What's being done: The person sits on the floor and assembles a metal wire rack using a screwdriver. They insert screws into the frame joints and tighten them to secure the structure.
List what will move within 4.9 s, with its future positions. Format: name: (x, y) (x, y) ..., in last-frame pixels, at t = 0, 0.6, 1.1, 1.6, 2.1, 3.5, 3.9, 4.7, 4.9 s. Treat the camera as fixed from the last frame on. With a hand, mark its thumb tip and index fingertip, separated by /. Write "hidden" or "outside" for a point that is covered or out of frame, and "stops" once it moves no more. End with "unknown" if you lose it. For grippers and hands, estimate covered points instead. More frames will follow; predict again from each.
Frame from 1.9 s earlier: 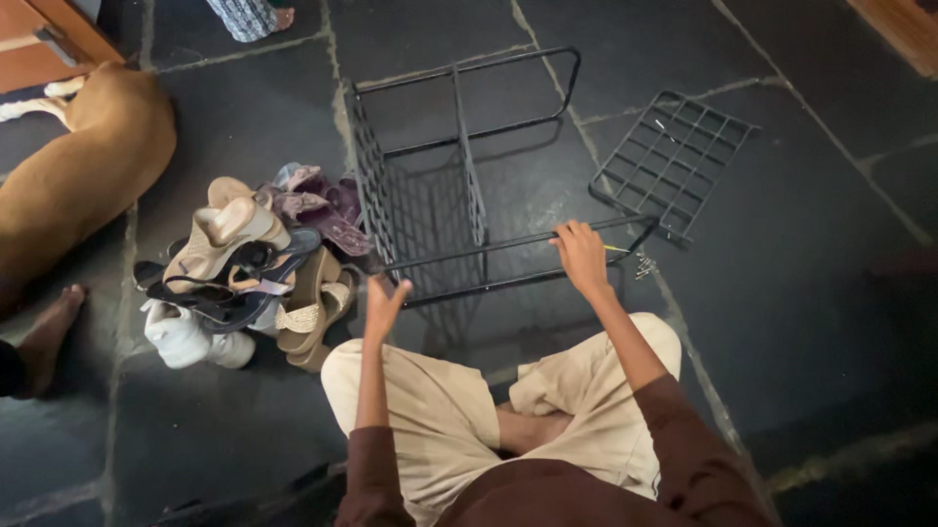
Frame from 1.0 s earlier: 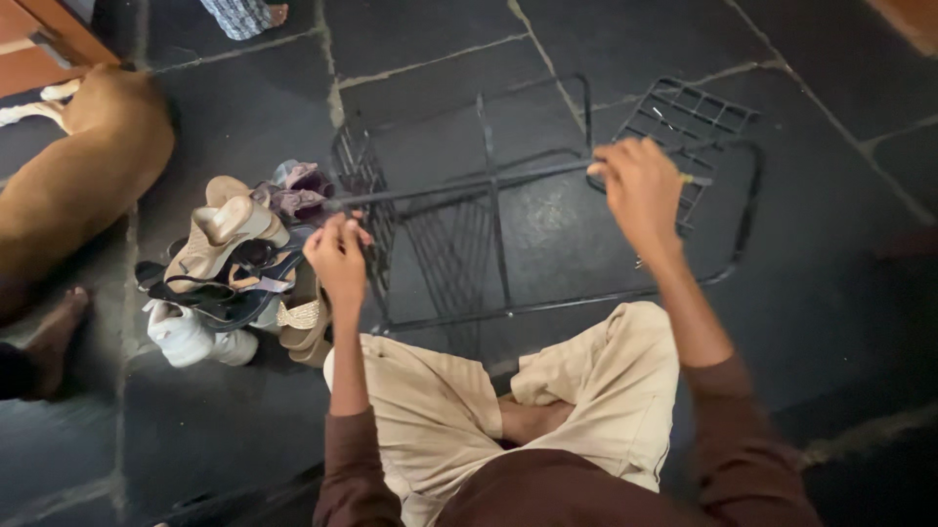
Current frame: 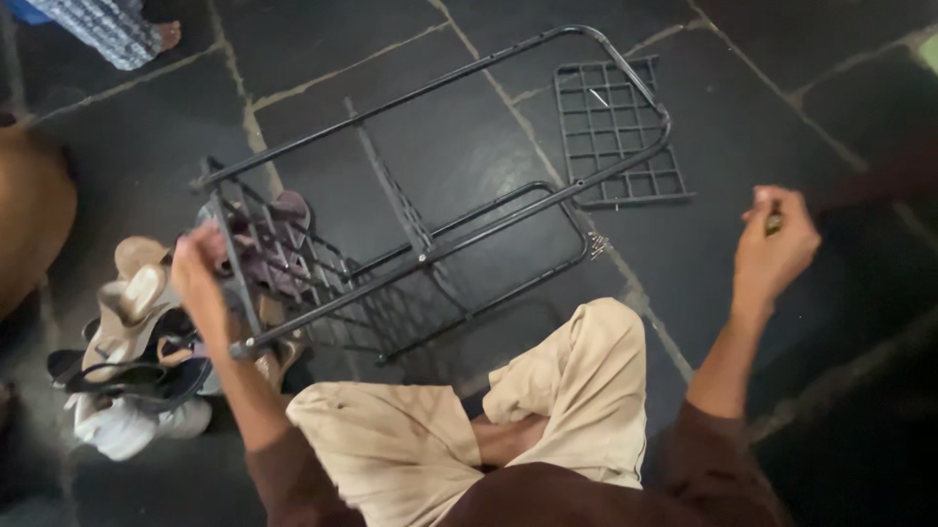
black metal wire rack: (425, 227) (410, 216) (397, 247) (396, 250) (398, 240) (417, 250) (402, 263) (413, 253) (419, 240)
yellow screwdriver: (772, 220) (636, 227) (617, 195) (643, 222) (645, 266) (652, 270) (659, 273) (674, 280) (679, 283)
loose black grid shelf: (619, 133) (619, 133) (600, 104) (574, 101) stops
left hand: (182, 241)/(212, 231) (283, 364)/(268, 364) (294, 365)/(275, 361) (290, 363)/(274, 364) (286, 368)/(279, 372) (332, 344)/(304, 324) (336, 349)/(317, 338) stops
right hand: (762, 197)/(762, 191) (630, 171)/(630, 186) (615, 140)/(618, 146) (605, 197)/(617, 199) (617, 242)/(622, 244) (636, 248)/(645, 256) (614, 236)/(619, 235) (648, 237)/(665, 223) (675, 263)/(701, 253)

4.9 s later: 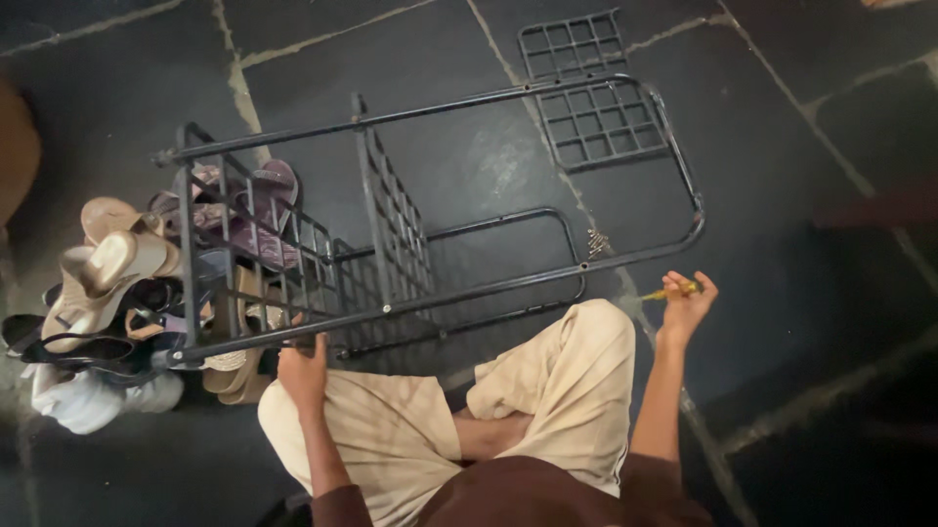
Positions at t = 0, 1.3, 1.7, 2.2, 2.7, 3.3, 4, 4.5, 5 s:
yellow screwdriver: (674, 291) (533, 309) (551, 295) (490, 296) (409, 279) (384, 281) (381, 284) (389, 268) (370, 285)
left hand: (320, 332)/(300, 319) (411, 281)/(384, 252) (406, 281)/(397, 248) (398, 321)/(396, 268) (389, 326)/(412, 269) (391, 320)/(408, 266) (391, 325)/(404, 266) stops
right hand: (673, 270)/(700, 262) (556, 317)/(570, 290) (572, 304)/(591, 282) (511, 297)/(525, 264) (419, 269)/(409, 240) (390, 280)/(369, 252) (387, 294)/(376, 268) (385, 276)/(383, 235) (377, 286)/(339, 264)

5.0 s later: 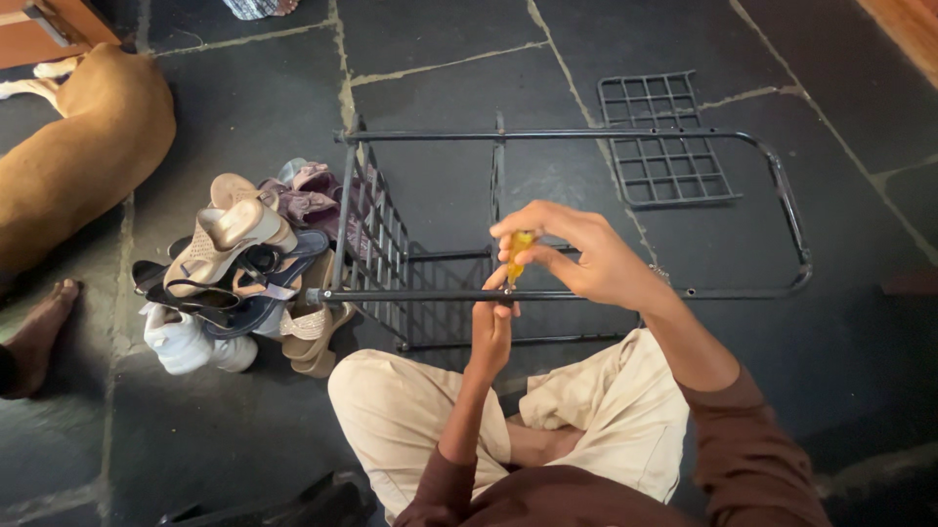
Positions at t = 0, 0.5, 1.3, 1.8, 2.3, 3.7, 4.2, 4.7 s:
left hand: (502, 308)/(510, 265) (496, 307)/(508, 264) (500, 305)/(509, 258) (502, 303)/(510, 260) (498, 301)/(491, 294) (509, 304)/(501, 293) stops
right hand: (521, 259)/(498, 233) (528, 262)/(527, 244) (506, 263)/(520, 246) (523, 244)/(505, 226) (530, 254)/(537, 227) (521, 265)/(516, 249) (517, 269)/(496, 215) (523, 248)/(517, 234)

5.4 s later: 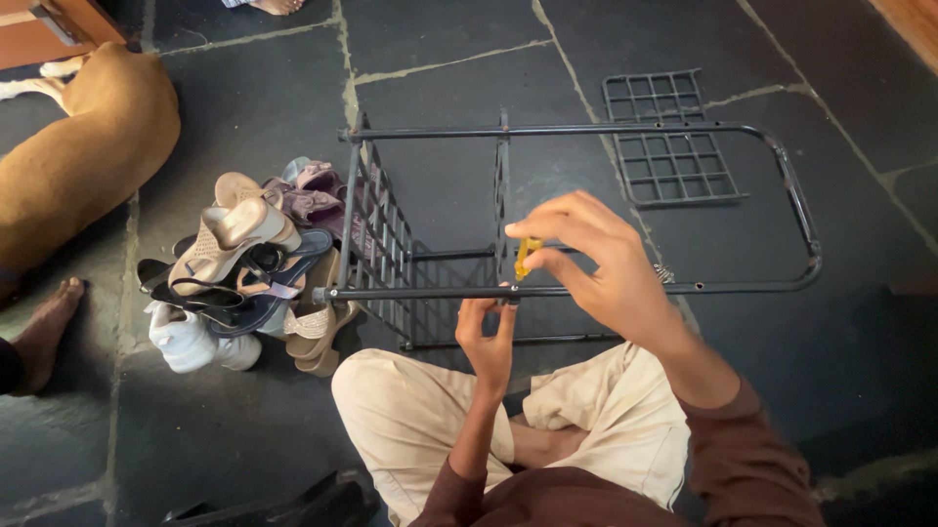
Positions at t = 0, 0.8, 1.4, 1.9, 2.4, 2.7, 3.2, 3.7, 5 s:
right hand: (530, 260)/(515, 232) (534, 270)/(514, 238) (531, 258)/(516, 235) (546, 250)/(527, 233) (543, 248)/(525, 230) (524, 246)/(528, 227) (540, 248)/(515, 246) (530, 249)/(524, 224) (527, 251)/(506, 238)

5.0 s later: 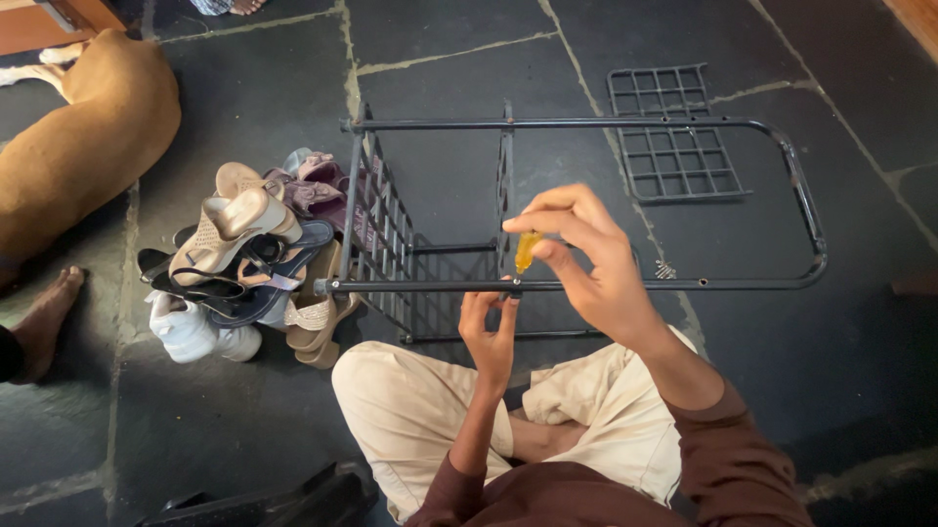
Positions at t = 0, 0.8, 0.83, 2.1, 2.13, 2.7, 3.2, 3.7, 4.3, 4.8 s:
right hand: (534, 244)/(513, 230) (541, 231)/(523, 223) (538, 236)/(522, 223) (528, 246)/(524, 232) (530, 248)/(522, 234) (526, 244)/(525, 217) (528, 244)/(535, 209) (535, 239)/(527, 227) (511, 256)/(539, 240) (527, 244)/(522, 233)

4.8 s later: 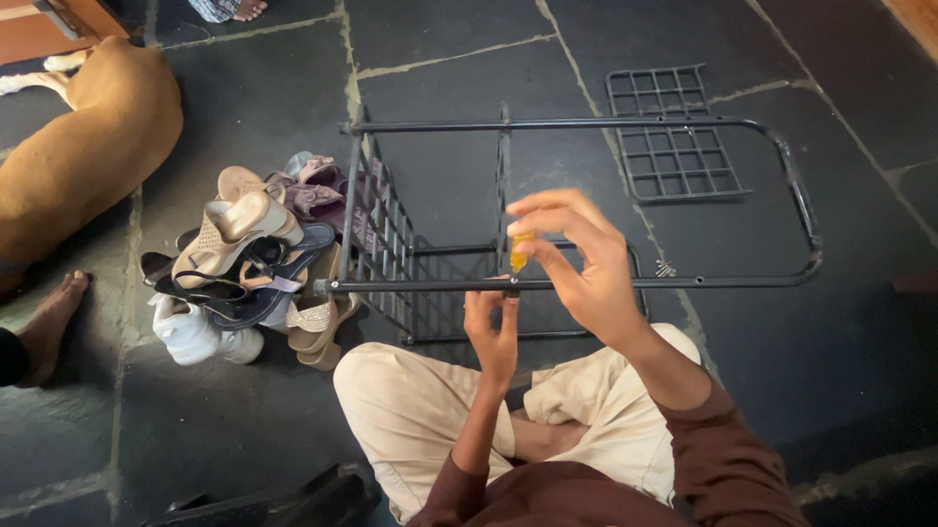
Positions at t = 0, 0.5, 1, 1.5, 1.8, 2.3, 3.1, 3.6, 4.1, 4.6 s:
right hand: (524, 243)/(519, 233) (539, 231)/(524, 232) (537, 230)/(531, 217) (528, 235)/(521, 222) (517, 242)/(526, 227) (524, 242)/(513, 231) (527, 233)/(520, 221) (511, 248)/(525, 217) (518, 237)/(512, 210) (514, 242)/(522, 222)

